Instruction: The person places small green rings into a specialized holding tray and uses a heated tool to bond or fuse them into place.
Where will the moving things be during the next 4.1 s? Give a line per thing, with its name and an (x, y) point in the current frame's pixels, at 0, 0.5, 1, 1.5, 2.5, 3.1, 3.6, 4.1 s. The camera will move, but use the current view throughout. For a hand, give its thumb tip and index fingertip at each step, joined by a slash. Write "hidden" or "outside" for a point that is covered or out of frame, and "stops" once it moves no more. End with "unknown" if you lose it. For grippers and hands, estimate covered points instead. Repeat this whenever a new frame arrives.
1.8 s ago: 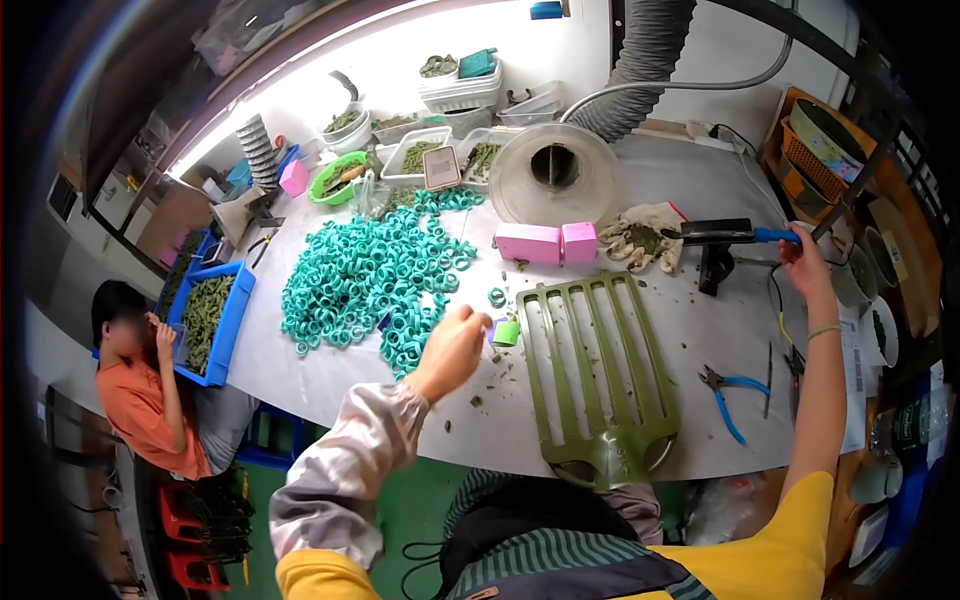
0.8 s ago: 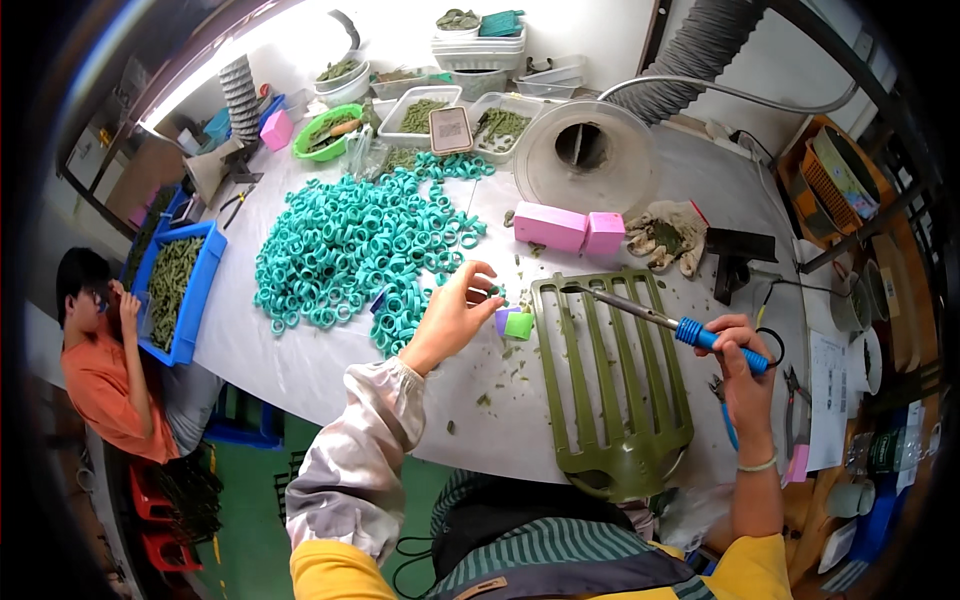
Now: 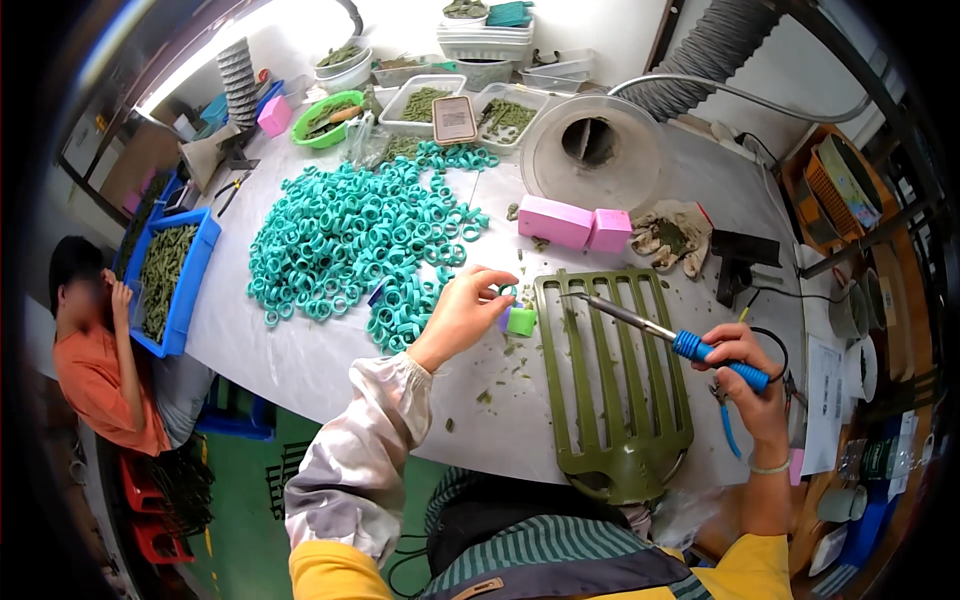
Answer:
blue-handled soldering iron: (672, 337) (658, 336) (647, 330) (666, 356) (680, 356) (666, 333) (682, 355) (689, 350)
small teal ring: (509, 291) (537, 282) stops
small teal ring: hidden hidden hidden hidden (490, 236) (571, 281) stops
left hand: (513, 300)/(516, 283) (534, 292)/(538, 271) (534, 294)/(538, 276) (447, 225)/(446, 222) (493, 251)/(499, 236) (559, 290)/(571, 275) (485, 245)/(501, 238) (517, 262)/(523, 243)
right hand: (710, 379)/(704, 366) (720, 338)/(696, 340) (707, 332)/(684, 331) (736, 349)/(711, 353) (745, 356)/(722, 359) (725, 339)/(701, 338) (747, 354)/(723, 356) (755, 352)/(733, 353)

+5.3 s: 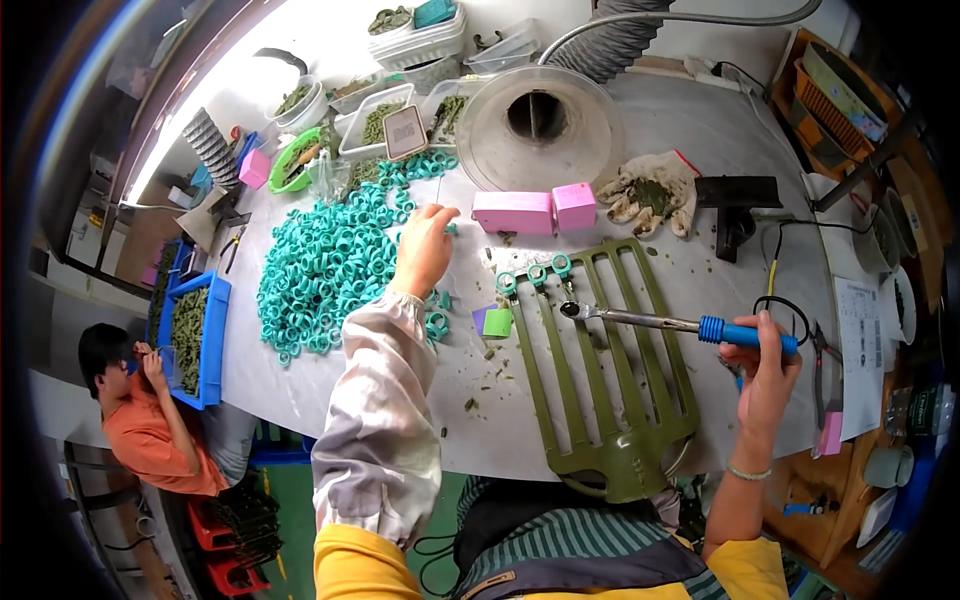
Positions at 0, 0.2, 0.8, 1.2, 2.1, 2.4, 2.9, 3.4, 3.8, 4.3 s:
blue-handled soldering iron: (691, 325) (695, 325) (714, 311) (697, 300) (718, 317) (725, 323) (726, 304) (744, 316) (732, 319) (750, 317)
small teal ring: (450, 228) (451, 238) (568, 257) (592, 259) stops
small teal ring: hidden hidden (470, 262) (470, 262) (458, 255) (496, 245) (611, 254) stops
left hand: (443, 225)/(450, 214) (444, 230)/(454, 223) (573, 268)/(579, 247) (591, 267)/(598, 249) (449, 256)/(457, 241) (494, 257)/(499, 239) (612, 260)/(619, 238) (618, 255)/(620, 230) (419, 254)/(415, 231) (576, 264)/(577, 244)

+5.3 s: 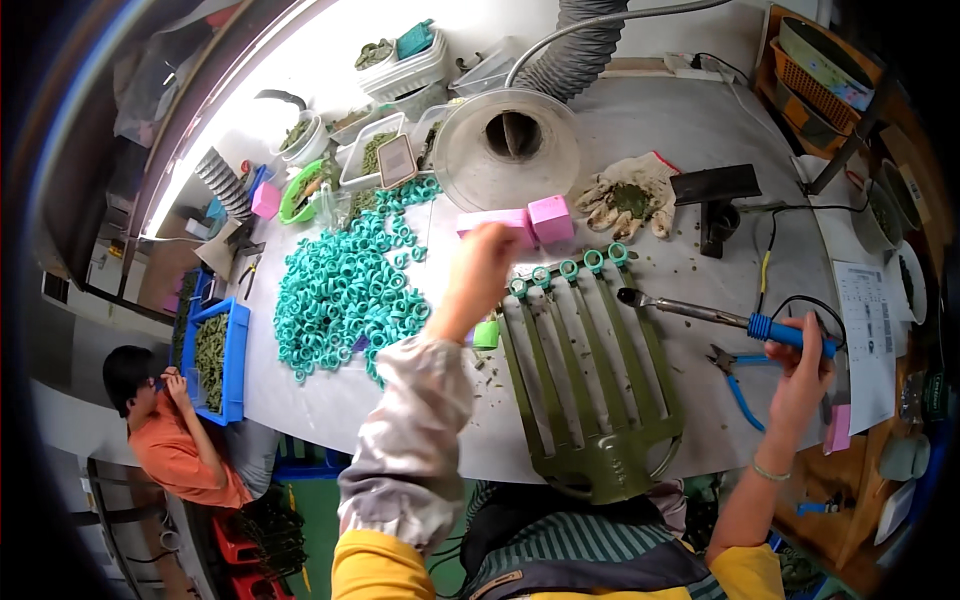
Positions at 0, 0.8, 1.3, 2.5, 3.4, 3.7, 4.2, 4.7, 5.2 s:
blue-handled soldering iron: (739, 321) (627, 334) (609, 331) (629, 350) (634, 360) (630, 363) (628, 365) (641, 381) (648, 383)
small teal ring: hidden (472, 327) (492, 322) stops
small teal ring: hidden hidden hidden (449, 348) (494, 342) stops
left hand: (518, 246)/(516, 239) (482, 335)/(486, 313) (494, 330)/(499, 312) (462, 357)/(467, 338) (471, 343)/(469, 326) (419, 349)/(417, 326) (503, 378)/(507, 355) (445, 352)/(444, 341) (447, 370)/(443, 353)
right hand: (813, 319)/(790, 325) (705, 314)/(681, 325) (684, 310)/(661, 318) (710, 326)/(686, 338) (715, 330)/(691, 342) (713, 335)/(689, 349) (707, 339)/(683, 351) (724, 346)/(701, 360) (733, 352)/(707, 366)

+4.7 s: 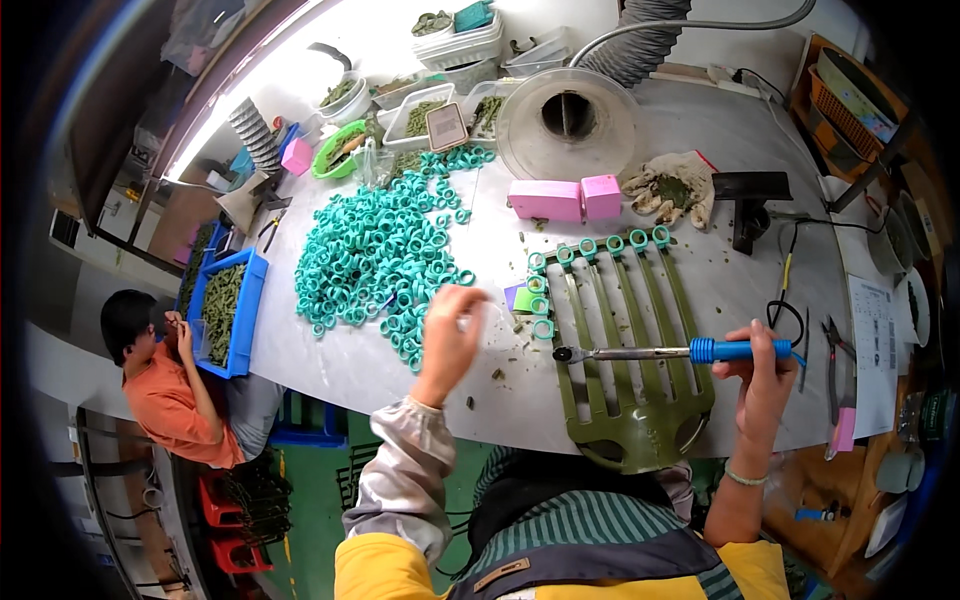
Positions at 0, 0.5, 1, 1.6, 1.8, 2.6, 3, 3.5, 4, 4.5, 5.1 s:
blue-handled soldering iron: (682, 352) (689, 355) (668, 354) (690, 368) (690, 368) (690, 373) (696, 376) (702, 383) (701, 392) (723, 386) (753, 357)
small teal ring: hidden (488, 318) (555, 355) (546, 350) stops
small teal ring: hidden hidden hidden hidden (441, 325) (552, 380) (557, 379) (548, 374) stops
small teal ring: hidden hidden hidden hidden hidden (456, 337) (456, 337) (460, 339) (545, 410) (564, 401) (547, 399)
left hand: (486, 312)/(487, 302) (488, 330)/(485, 312) (554, 364)/(561, 342) (438, 328)/(431, 323) (452, 328)/(445, 327) (552, 389)/(559, 368) (556, 389)/(563, 368) (468, 347)/(462, 330) (547, 421)/(563, 399) (563, 412)/(578, 391) (578, 464)/(591, 446)
right hand: (761, 324)/(737, 338) (769, 331)/(743, 343) (742, 328)/(719, 342) (771, 337)/(748, 349) (769, 336)/(746, 350) (768, 341)/(746, 352) (772, 343)/(749, 357) (782, 349)/(760, 363) (781, 356)/(759, 370) (807, 354)/(789, 362) (837, 351)/(824, 339)

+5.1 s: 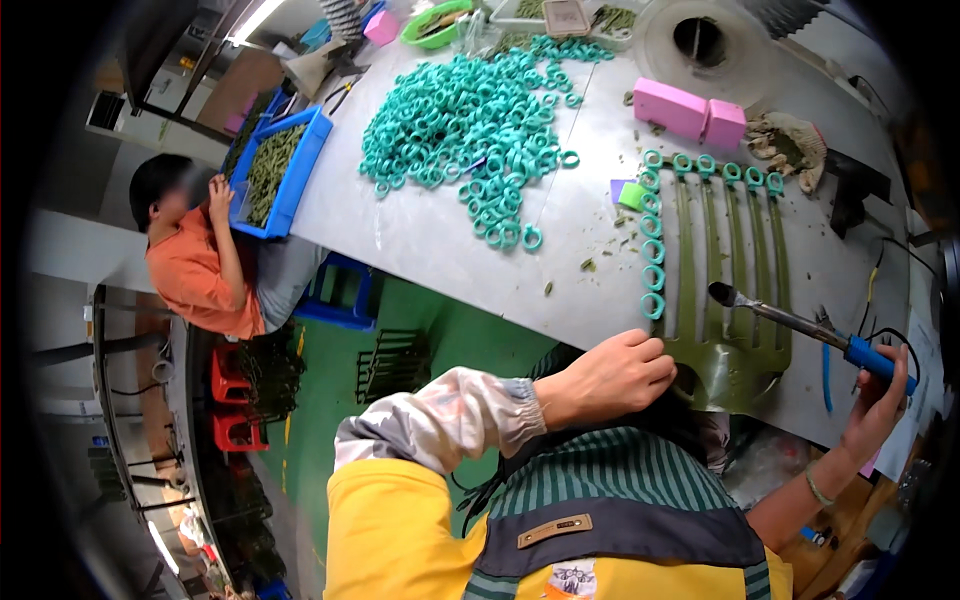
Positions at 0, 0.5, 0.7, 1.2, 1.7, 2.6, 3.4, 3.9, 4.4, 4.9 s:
blue-handled soldering iron: (830, 337) (830, 336) (827, 327) (808, 297) (807, 286) (780, 239) (800, 275) (783, 262) (801, 289) (802, 294)
small teal ring: (531, 237) (537, 228) (539, 225) (600, 220) (582, 215) (679, 181) stops
small teal ring: hidden hidden hidden hidden hidden hidden (606, 166) (681, 204) stops
small teal ring: hidden hidden hidden hidden hidden hidden hidden hidden (556, 149) (644, 208)
left hand: (649, 388)/(668, 371) (530, 247)/(546, 230) (527, 225)/(544, 219) (594, 222)/(605, 216) (572, 213)/(588, 211) (668, 194)/(684, 179) (607, 176)/(605, 164) (674, 219)/(688, 202) (572, 152)/(561, 146) (647, 225)/(661, 209)
right hand: (900, 365)/(891, 348) (901, 359)/(884, 356) (898, 345)/(879, 343) (880, 313)/(857, 314) (875, 301)/(852, 303) (843, 258)/(819, 256) (869, 290)/(845, 291) (846, 278)/(822, 277) (870, 301)/(846, 302) (870, 307)/(846, 308)

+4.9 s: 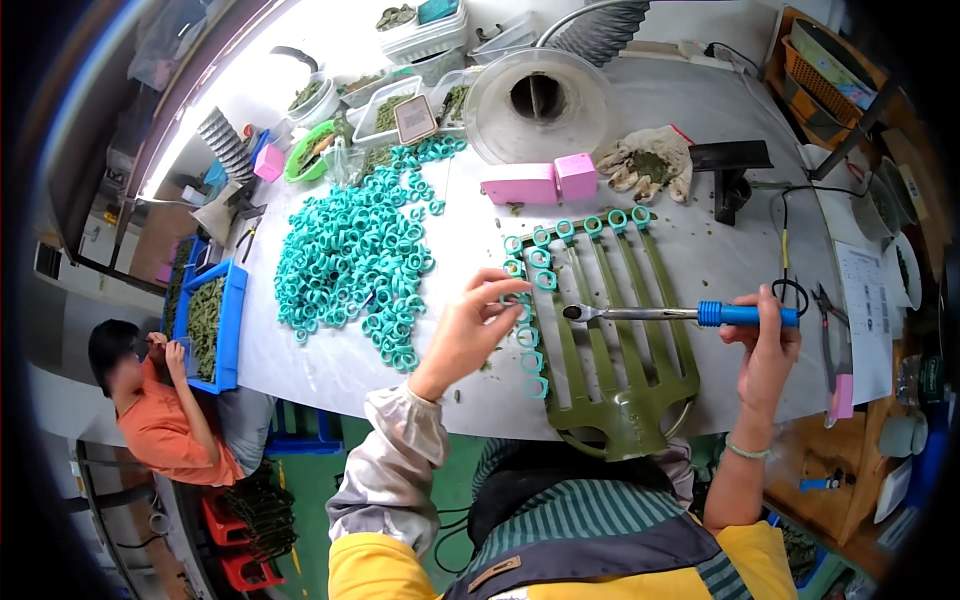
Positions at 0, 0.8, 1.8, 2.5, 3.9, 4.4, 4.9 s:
blue-handled soldering iron: (690, 313) (692, 326) (676, 329) (700, 342) (707, 357) (716, 360) (704, 363)
small teal ring: (513, 298) (547, 304) stops
small teal ring: hidden hidden hidden (407, 292) (559, 353) stops
small teal ring: hidden hidden hidden hidden (402, 295) (445, 331) (567, 384)
left hand: (519, 313)/(529, 293) (451, 275)/(449, 269) (552, 343)/(566, 320) (414, 294)/(406, 294) (400, 304)/(401, 290) (458, 340)/(458, 321) (562, 397)/(577, 372)
right hand: (768, 290)/(743, 302) (771, 296)/(750, 311) (756, 300)/(731, 315) (782, 307)/(758, 322) (791, 313)/(766, 334) (801, 318)/(776, 338) (780, 324)/(758, 340)

